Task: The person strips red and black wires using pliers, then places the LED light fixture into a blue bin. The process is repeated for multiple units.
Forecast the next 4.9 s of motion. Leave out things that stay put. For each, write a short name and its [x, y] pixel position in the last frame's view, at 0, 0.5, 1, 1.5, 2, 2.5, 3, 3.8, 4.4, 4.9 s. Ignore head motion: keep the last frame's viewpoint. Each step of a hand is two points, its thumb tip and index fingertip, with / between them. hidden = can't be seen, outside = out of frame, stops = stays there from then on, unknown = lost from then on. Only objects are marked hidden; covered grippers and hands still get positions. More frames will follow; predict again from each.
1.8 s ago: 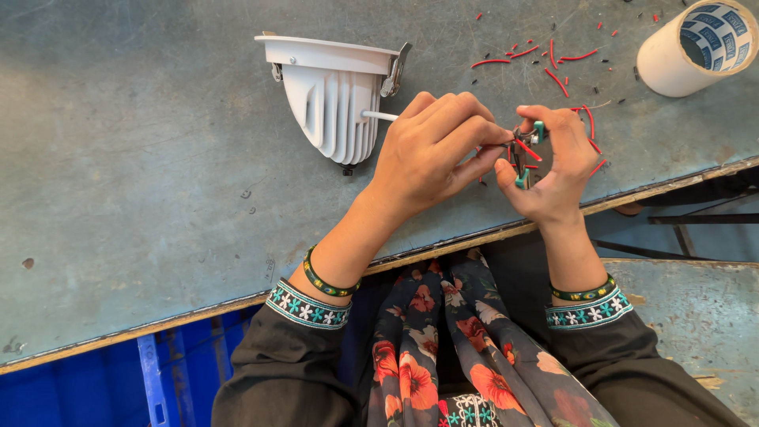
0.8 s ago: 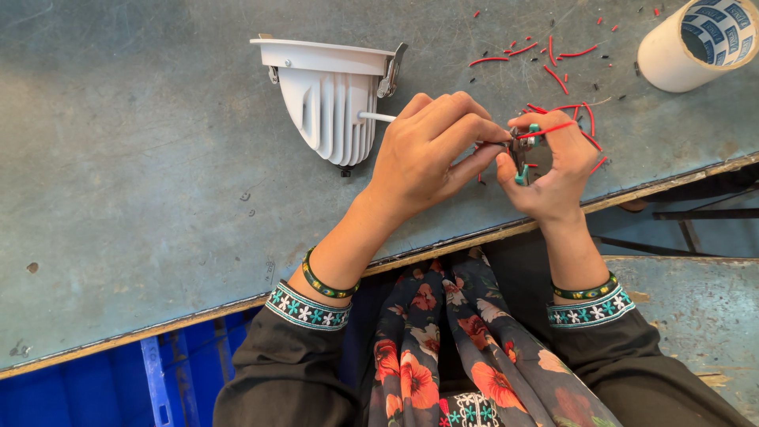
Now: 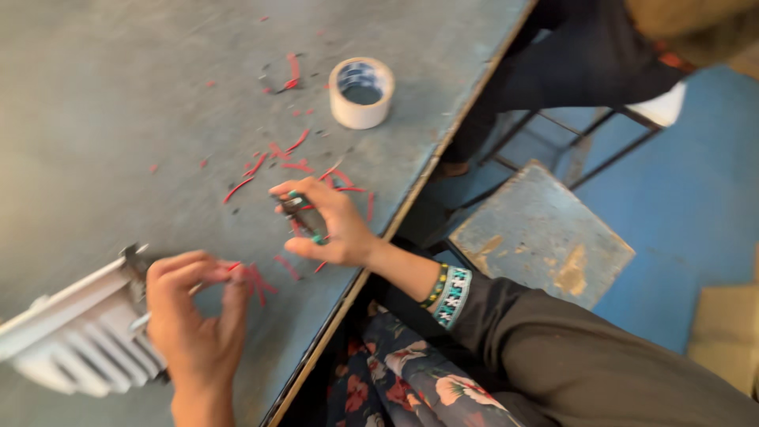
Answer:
green-handled wire stripping pliers: [304, 217] [297, 226] [278, 231] [275, 236] [278, 239] [282, 241] [284, 238] [297, 256] [292, 247] [315, 222]
white finned LED light fixture: [85, 334] [77, 341] [102, 336] [102, 335] [102, 336] [100, 340] [100, 340] [94, 343] [103, 337] [89, 348]
left hand: [241, 263]/[214, 267] [227, 253]/[212, 252] [236, 250]/[222, 248] [232, 263]/[233, 250] [237, 266]/[239, 253] [239, 269]/[238, 255] [233, 269]/[234, 254] [248, 283]/[242, 280] [237, 279]/[245, 274] [232, 276]/[222, 265]
right hand: [290, 246]/[278, 193] [286, 255]/[274, 201] [266, 258]/[248, 200] [256, 258]/[251, 206] [256, 260]/[258, 212] [259, 258]/[265, 220] [256, 255]/[272, 225] [283, 285]/[292, 258] [316, 278]/[294, 283] [316, 259]/[286, 233]

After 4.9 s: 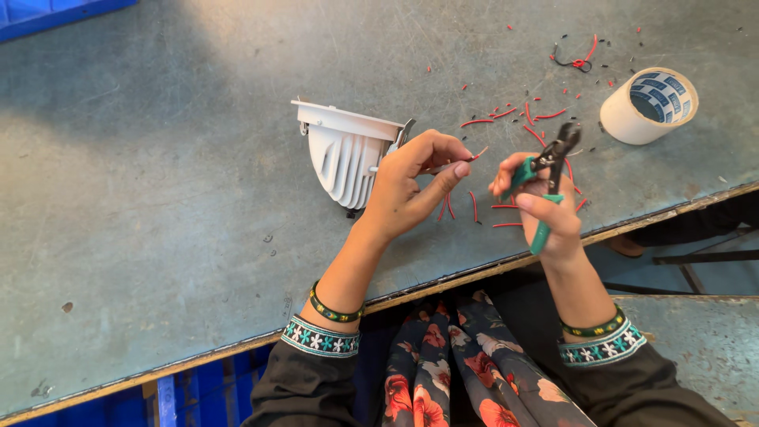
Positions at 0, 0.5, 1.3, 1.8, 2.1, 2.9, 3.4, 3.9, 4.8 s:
green-handled wire stripping pliers: [547, 173] [495, 154] [490, 171] [490, 174] [491, 176] [492, 174] [495, 179] [492, 196] [640, 178]
white finned LED light fixture: [349, 151] [350, 156] [348, 150] [347, 150] [347, 149] [349, 148] [354, 147] [359, 148] [368, 158]
left hand: [466, 169]/[462, 156] [473, 164]/[467, 158] [469, 171]/[466, 171] [468, 173]/[465, 173] [468, 173]/[465, 174] [467, 173]/[466, 171] [470, 178]/[466, 184] [465, 170]/[469, 192] [395, 146]/[378, 88]
right hand: [525, 204]/[508, 167] [468, 171]/[492, 127] [468, 183]/[479, 147] [471, 183]/[481, 153] [470, 182]/[481, 156] [473, 179]/[485, 159] [473, 186]/[487, 175] [491, 229]/[470, 205] [609, 198]/[605, 154]

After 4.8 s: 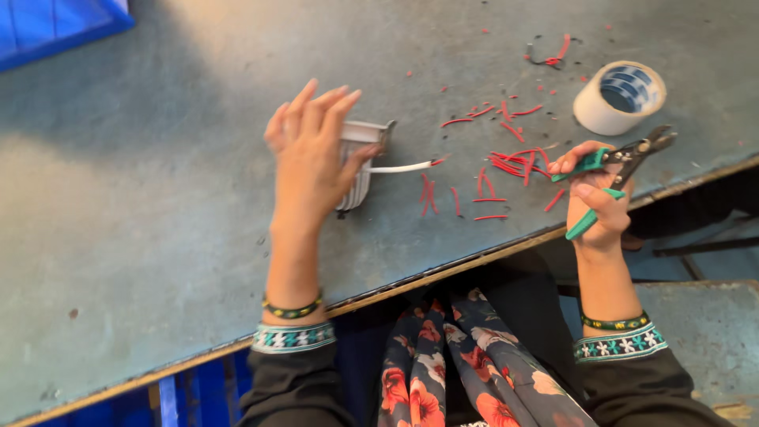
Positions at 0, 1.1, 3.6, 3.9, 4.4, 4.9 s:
green-handled wire stripping pliers: [613, 172] [620, 210] [521, 169] [602, 160] [615, 183] [623, 186]
white finned LED light fixture: [346, 160] outside hidden hidden hidden hidden
white finned LED light fixture: hidden hidden outside outside [335, 199] [294, 204]
left hand: [373, 149]/[352, 94] outside outside outside [311, 181]/[281, 164] [409, 212]/[390, 167]
right hand: [584, 192]/[580, 151] [591, 213]/[592, 175] [553, 161]/[543, 157] [570, 166]/[573, 139] [578, 195]/[580, 158] [581, 199]/[584, 160]

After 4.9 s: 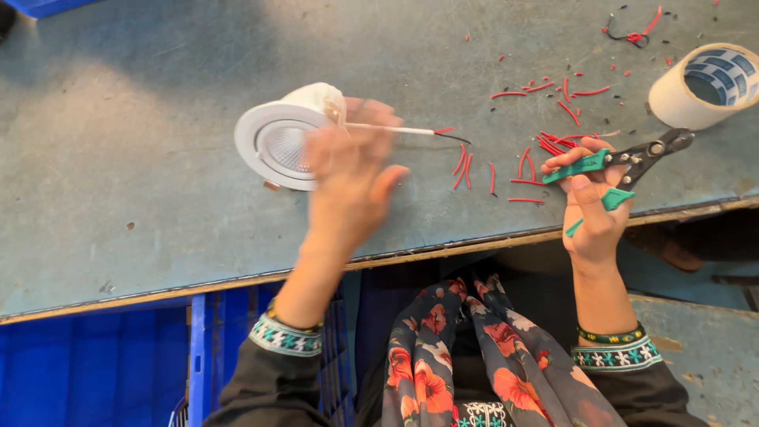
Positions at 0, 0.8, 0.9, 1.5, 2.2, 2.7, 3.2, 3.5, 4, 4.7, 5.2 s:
green-handled wire stripping pliers: [621, 172] [621, 190] [627, 187] [540, 178] [523, 156] [520, 161] [523, 164] [521, 164] [522, 163] [523, 166] [533, 159]
white finned LED light fixture: [293, 140] [267, 135] [270, 137] [339, 137] [342, 140] [339, 144] stops
left hand: [401, 167]/[385, 118] [402, 122]/[423, 106] [412, 106]/[424, 88] [488, 129]/[496, 118] [489, 150]/[495, 142] [488, 154]/[494, 148] [487, 156]/[489, 147] [487, 156]/[489, 148] [487, 156]/[490, 146] [486, 155]/[490, 146] [483, 153]/[485, 139]
right hand: [576, 180]/[588, 141] [584, 194]/[594, 158] [587, 194]/[595, 156] [517, 185]/[540, 139] [503, 160]/[530, 115] [500, 163]/[530, 121] [509, 169]/[531, 138] [506, 170]/[528, 132] [507, 167]/[526, 127] [510, 170]/[526, 137] [511, 165]/[532, 129]

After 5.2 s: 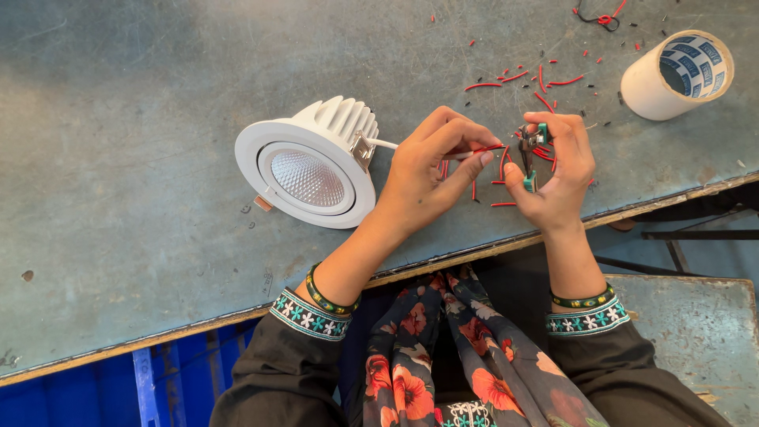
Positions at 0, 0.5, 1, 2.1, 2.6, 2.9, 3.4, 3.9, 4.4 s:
green-handled wire stripping pliers: [530, 155] [518, 156] [519, 157] [524, 159] [525, 172] [522, 185] [548, 159] [534, 146] [519, 147]
left hand: [488, 158]/[491, 142] [492, 154]/[484, 137] [493, 155]/[487, 139] [493, 159]/[491, 144] [509, 175]/[483, 163] [503, 171]/[487, 166] [495, 163]/[492, 159] [493, 156]/[488, 143] [487, 148]/[489, 142]
right hand: [505, 162]/[529, 121] [499, 163]/[524, 120] [501, 159]/[525, 127] [497, 155]/[527, 137] [501, 169]/[521, 158] [497, 202]/[500, 172] [531, 206]/[503, 176] [509, 172]/[518, 128] [503, 165]/[517, 121]

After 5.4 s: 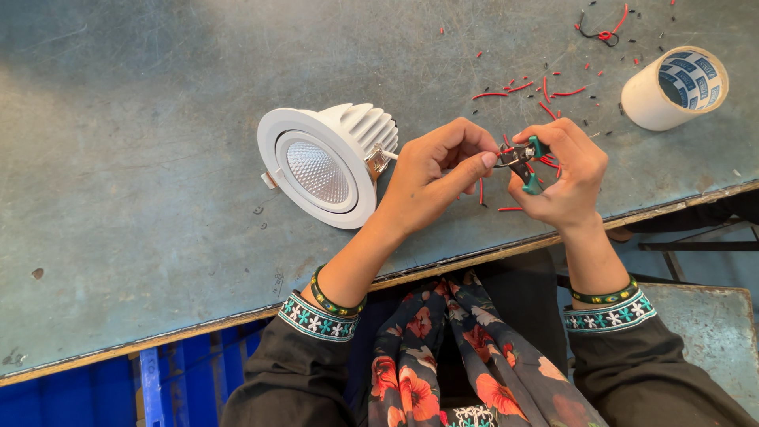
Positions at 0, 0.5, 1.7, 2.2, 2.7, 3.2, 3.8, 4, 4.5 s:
green-handled wire stripping pliers: [524, 161] [524, 161] [528, 165] [522, 173] [516, 178] [509, 183] [576, 153] [583, 167] [630, 184]
white finned LED light fixture: [326, 163] [325, 162] [327, 164] [326, 162] [326, 163] [326, 163] [326, 163] [322, 165] [345, 146]
left hand: [490, 158]/[492, 153] [490, 159]/[493, 154] [496, 162]/[497, 160] [498, 177]/[490, 175] [497, 169]/[492, 174] [493, 161]/[489, 176] [485, 155]/[489, 168] [490, 163]/[489, 165] [467, 170]/[477, 82]
right hand: [516, 167]/[524, 137] [517, 167]/[526, 136] [511, 167]/[534, 140] [514, 177]/[519, 156] [498, 201]/[498, 177] [501, 215]/[491, 187] [553, 187]/[532, 152] [553, 186]/[563, 140] [593, 192]/[625, 153]

